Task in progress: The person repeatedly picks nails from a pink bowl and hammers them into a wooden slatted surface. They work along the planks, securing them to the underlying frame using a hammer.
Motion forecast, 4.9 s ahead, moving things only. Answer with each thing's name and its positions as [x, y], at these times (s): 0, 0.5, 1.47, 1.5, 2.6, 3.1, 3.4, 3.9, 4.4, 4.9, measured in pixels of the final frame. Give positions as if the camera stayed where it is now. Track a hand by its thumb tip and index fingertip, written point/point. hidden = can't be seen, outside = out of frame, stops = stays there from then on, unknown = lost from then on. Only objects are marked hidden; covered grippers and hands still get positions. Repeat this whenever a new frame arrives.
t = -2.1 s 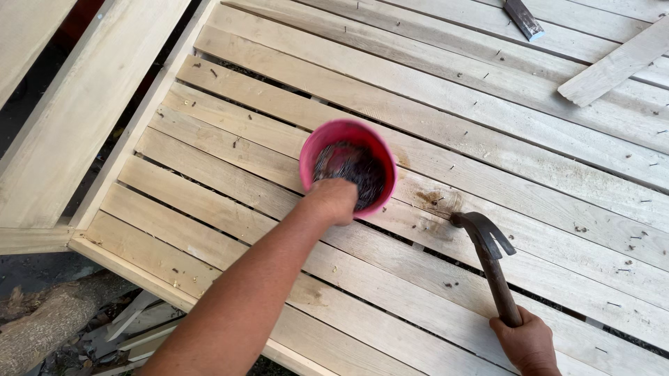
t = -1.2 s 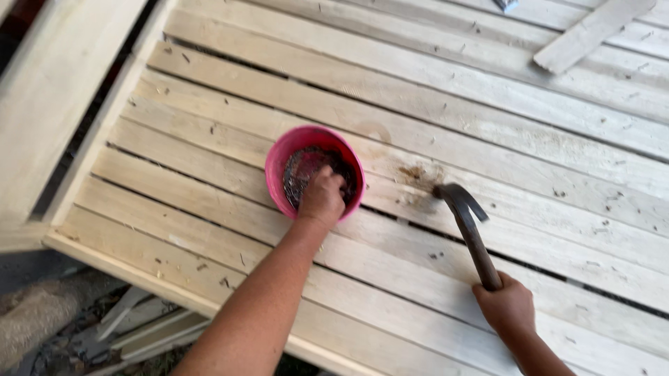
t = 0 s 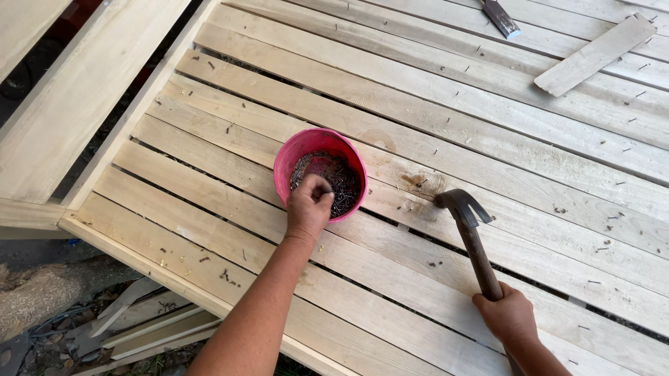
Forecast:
claw hammer: [473, 242] [452, 285] [448, 300] [448, 298] [440, 290] [445, 281] [455, 268] stops
small metal nail: [323, 194] [386, 232] [394, 244] [394, 243] hidden hidden hidden hidden hidden hidden
left hand: [333, 193]/[330, 188] [388, 234]/[389, 229] [395, 247]/[395, 244] [394, 247]/[395, 244] [374, 247]/[377, 245] [378, 239]/[381, 240] [378, 208]/[380, 204] [341, 200]/[344, 188] [339, 188]/[338, 187] [336, 198]/[346, 195]
right hand: [475, 300]/[482, 298] [477, 342]/[483, 340] [462, 364]/[468, 352] [460, 365]/[466, 352] [453, 356]/[461, 345] [454, 354]/[459, 354] [464, 332]/[470, 327] [470, 327]/[474, 328] stops

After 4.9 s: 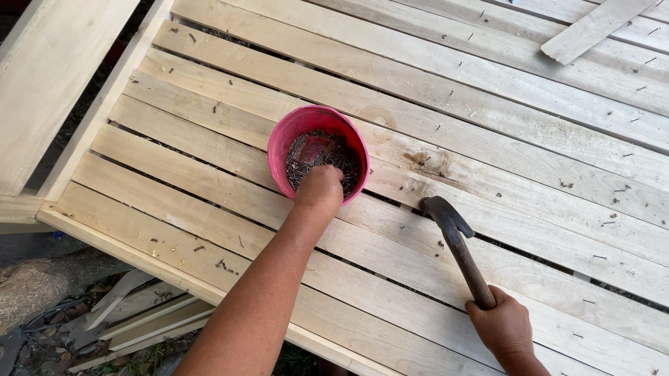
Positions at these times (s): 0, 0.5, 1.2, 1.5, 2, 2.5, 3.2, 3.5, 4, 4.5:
claw hammer: [459, 247] [459, 245] [459, 243] [458, 243] [461, 250] [461, 280] [455, 290] [447, 296] [443, 298] [446, 283]
small metal nail: hidden hidden [334, 174] [332, 178] [369, 234] [378, 238] [387, 251] stops
left hand: [332, 180]/[342, 178] [325, 184]/[328, 161] [335, 174]/[334, 169] [333, 172]/[343, 163] [373, 237]/[375, 229] [383, 238]/[382, 238] [389, 253]/[388, 250] [387, 256]/[389, 254] [385, 256]/[384, 255] [328, 181]/[332, 167]
right hand: [469, 304]/[475, 309] [470, 302]/[476, 307] [469, 302]/[474, 306] [468, 301]/[473, 306] [464, 315]/[471, 315] [472, 340]/[478, 334] [471, 350]/[479, 340] [466, 355]/[473, 342] [465, 359]/[471, 346] [461, 350]/[468, 350]

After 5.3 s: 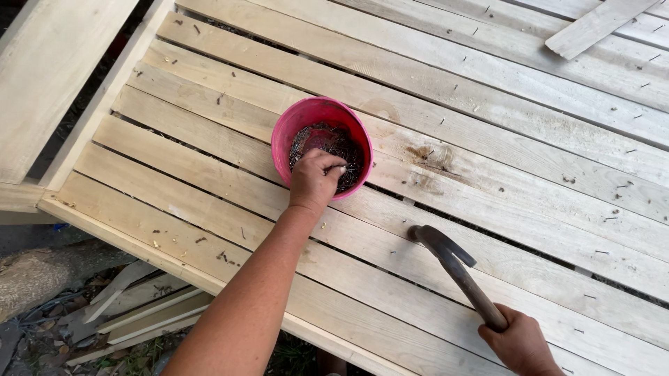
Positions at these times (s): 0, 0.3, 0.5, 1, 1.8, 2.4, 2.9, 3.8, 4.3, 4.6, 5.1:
claw hammer: [462, 275] [462, 276] [464, 276] [465, 274] [462, 264] [460, 259] [463, 277] [435, 316] [450, 306] [438, 309] [494, 265]
small metal nail: hidden hidden hidden [322, 171] [369, 269] [375, 275] [380, 279] [360, 262] [359, 260] [359, 262] [380, 285]
left hand: [343, 169]/[344, 161] [331, 174]/[337, 161] [330, 180]/[339, 170] [326, 169]/[329, 162] [373, 269]/[374, 266] [379, 268]/[380, 264] [381, 277]/[382, 274] [365, 257]/[362, 258] [364, 257]/[363, 260] [361, 262]/[360, 262] [336, 163]/[340, 158]
right hand: [481, 329]/[485, 317] [480, 330]/[484, 316] [482, 330]/[485, 321] [485, 328]/[489, 316] [483, 317]/[487, 312] [474, 323]/[482, 324] [453, 342]/[463, 349] [444, 375]/[455, 363] [461, 361]/[469, 343] [468, 369]/[471, 351] [492, 329]/[503, 326]

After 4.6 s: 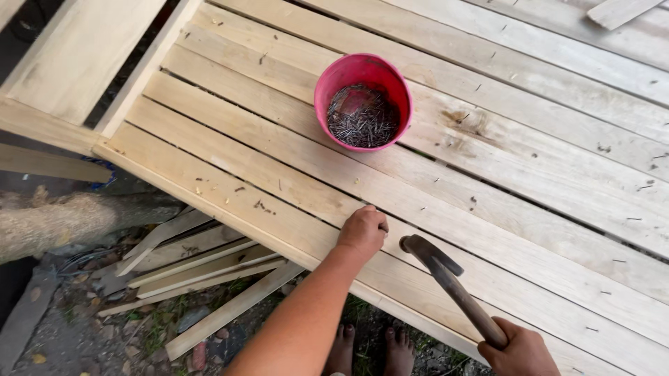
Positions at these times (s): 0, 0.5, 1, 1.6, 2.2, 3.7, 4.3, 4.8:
claw hammer: [454, 287] [514, 247] [511, 252] [509, 249] [508, 249] [511, 236] [513, 265] [457, 310]
small metal nail: [384, 228] [408, 243] stops
small metal nail: hidden hidden hidden hidden [363, 135] [379, 235] [389, 263] [397, 265]
left hand: [382, 234]/[381, 235] [363, 136]/[367, 132] [368, 145]/[373, 144] [361, 139]/[360, 137] [362, 136]/[366, 134] [382, 225]/[384, 226] [391, 263]/[389, 265] [393, 270]/[391, 270]
right hand: [482, 345]/[486, 330] [508, 307]/[519, 306] [511, 303]/[523, 298] [512, 302]/[519, 306] [510, 300]/[518, 304] [511, 291]/[521, 287] [521, 327]/[533, 322] [487, 349]/[495, 334]

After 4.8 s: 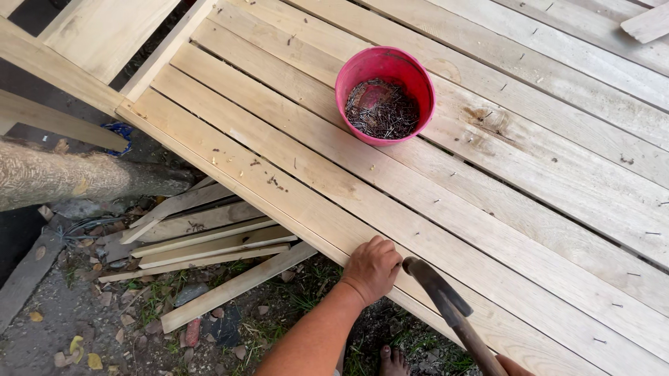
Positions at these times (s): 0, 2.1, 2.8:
claw hammer: [456, 319] [478, 291] [424, 220]
left hand: [396, 268]/[394, 267] [372, 240]/[373, 240] [375, 251]/[376, 250]
right hand: [483, 361]/[493, 347] [491, 344]/[493, 336] [418, 277]/[430, 276]

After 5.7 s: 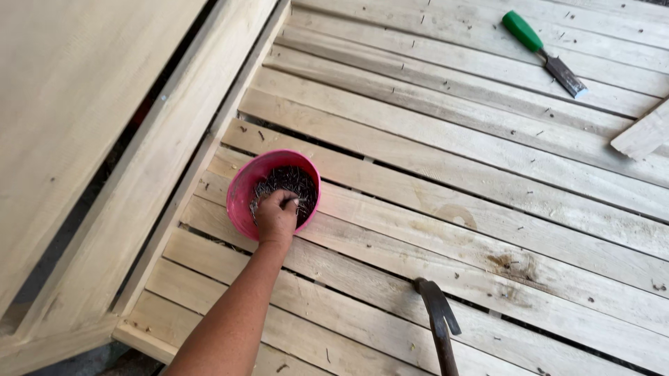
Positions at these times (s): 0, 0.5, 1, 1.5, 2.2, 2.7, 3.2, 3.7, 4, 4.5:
claw hammer: [440, 332] [450, 323] [427, 270] [400, 223] [410, 221] [428, 227] [431, 207] [398, 177] [389, 163] hidden
small metal nail: [294, 201] [290, 192] [293, 193] hidden hidden hidden [317, 197] [269, 290] [272, 326] [286, 319]
left hand: [297, 201]/[295, 198] [291, 194]/[290, 192] [292, 192]/[290, 191] [285, 202]/[283, 201] [309, 204]/[300, 192] [324, 212]/[325, 208] [325, 196]/[325, 193] [273, 291]/[271, 290] [275, 322]/[271, 320] [289, 314]/[284, 316]
right hand: [427, 358]/[438, 354] [441, 341]/[452, 336] [441, 306]/[451, 298] [426, 241]/[438, 244] [439, 239]/[445, 232] [455, 248]/[455, 238] [458, 229]/[458, 215] [434, 203]/[434, 188] [418, 194]/[419, 180] unknown

